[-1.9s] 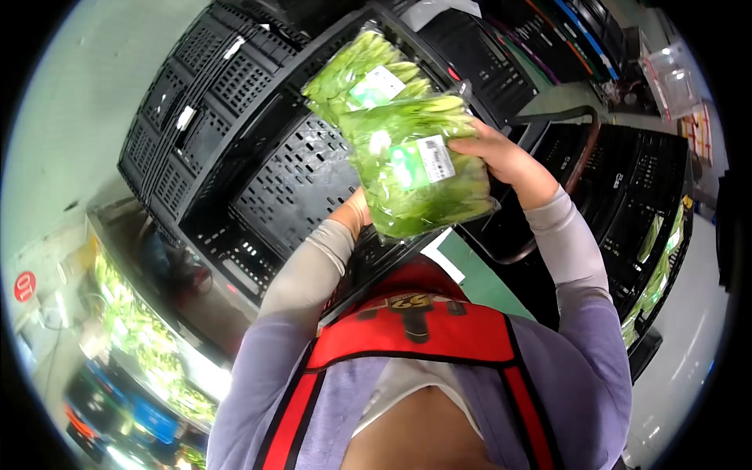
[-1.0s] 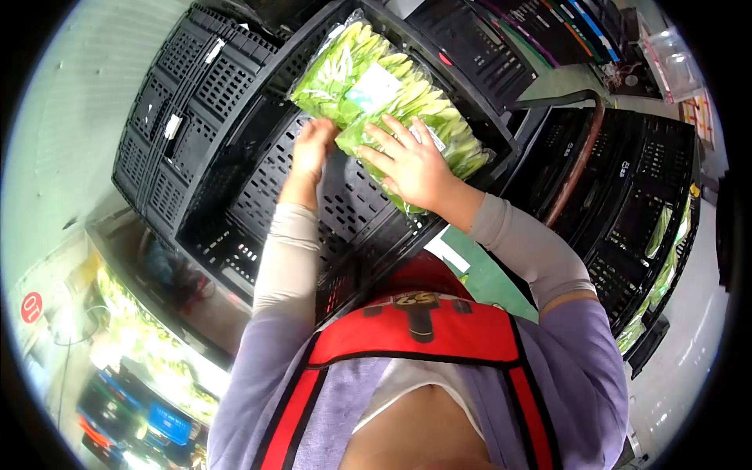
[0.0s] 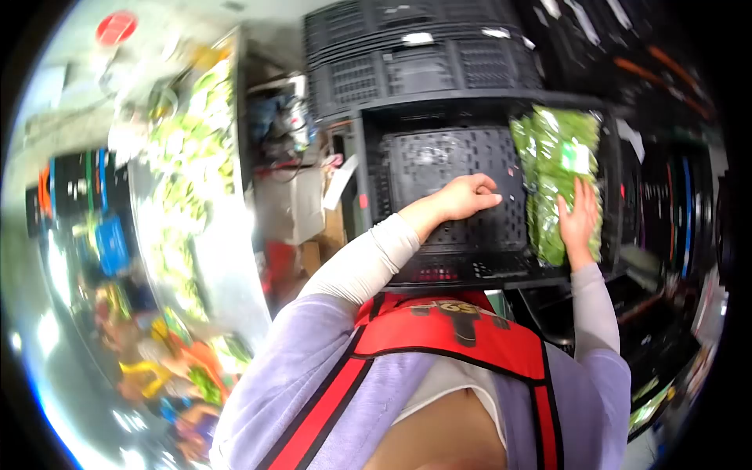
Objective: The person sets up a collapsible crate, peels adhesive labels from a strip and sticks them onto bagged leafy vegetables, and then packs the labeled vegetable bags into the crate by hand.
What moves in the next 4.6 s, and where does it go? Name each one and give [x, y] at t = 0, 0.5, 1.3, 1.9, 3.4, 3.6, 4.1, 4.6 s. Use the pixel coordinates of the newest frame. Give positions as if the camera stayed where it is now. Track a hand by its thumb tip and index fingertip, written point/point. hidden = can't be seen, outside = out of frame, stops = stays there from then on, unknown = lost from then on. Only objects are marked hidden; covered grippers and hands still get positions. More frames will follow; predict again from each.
bag of leafy greens: [211, 147] [211, 147] [233, 232] [236, 231] hidden hidden hidden hidden
bag of leafy greens: hidden [190, 205] [190, 205] [190, 204] hidden [216, 246] [218, 247] [464, 215]
bag of leafy greens: [214, 92] [214, 92] [214, 92] [216, 98] [217, 223] [214, 220] [231, 211] [490, 191]
left hand: [496, 199]/[492, 189] [219, 201]/[224, 197] [219, 265]/[224, 265] [172, 211]/[185, 211] [197, 238]/[216, 230] [195, 248]/[215, 235] [186, 256]/[212, 228] [416, 161]/[454, 172]
right hand: [561, 198]/[578, 177] [424, 160]/[431, 140] [241, 229]/[250, 232] [218, 95]/[236, 93] [208, 242]/[215, 213] [209, 234]/[220, 206] [251, 238]/[248, 186] [524, 242]/[533, 196]

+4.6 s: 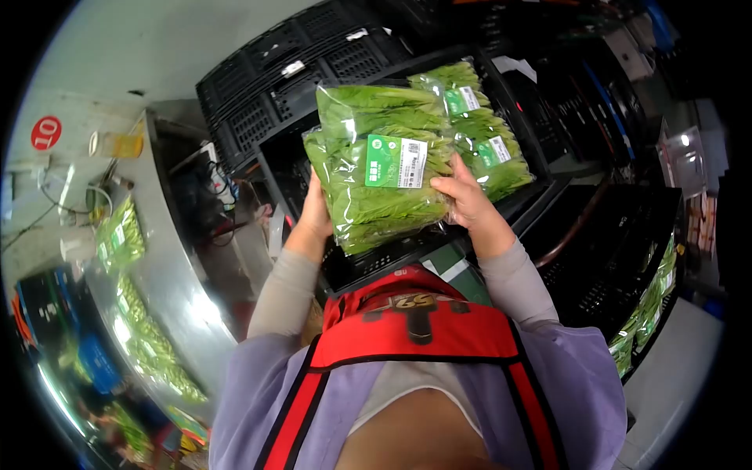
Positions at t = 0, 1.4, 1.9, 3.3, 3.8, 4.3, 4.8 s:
bag of leafy greens: [370, 188] [388, 137] [385, 134] stops
bag of leafy greens: [385, 159] [415, 207] [406, 194] hidden hidden hidden [410, 199]
bag of leafy greens: [123, 233] [123, 233] [123, 233] [171, 256] [170, 257] [168, 260] [202, 216]
left hand: [312, 163]/[351, 160] [368, 126]/[373, 142] [358, 151]/[353, 157] [130, 303]/[131, 300] [120, 307]/[125, 308] [128, 317]/[127, 313] [147, 333]/[147, 320]
right hand: [431, 182]/[425, 144] [437, 204]/[437, 194] [412, 229]/[412, 222] [160, 259]/[172, 257] [163, 265]/[173, 258] [157, 271]/[161, 256] [203, 213]/[200, 200]

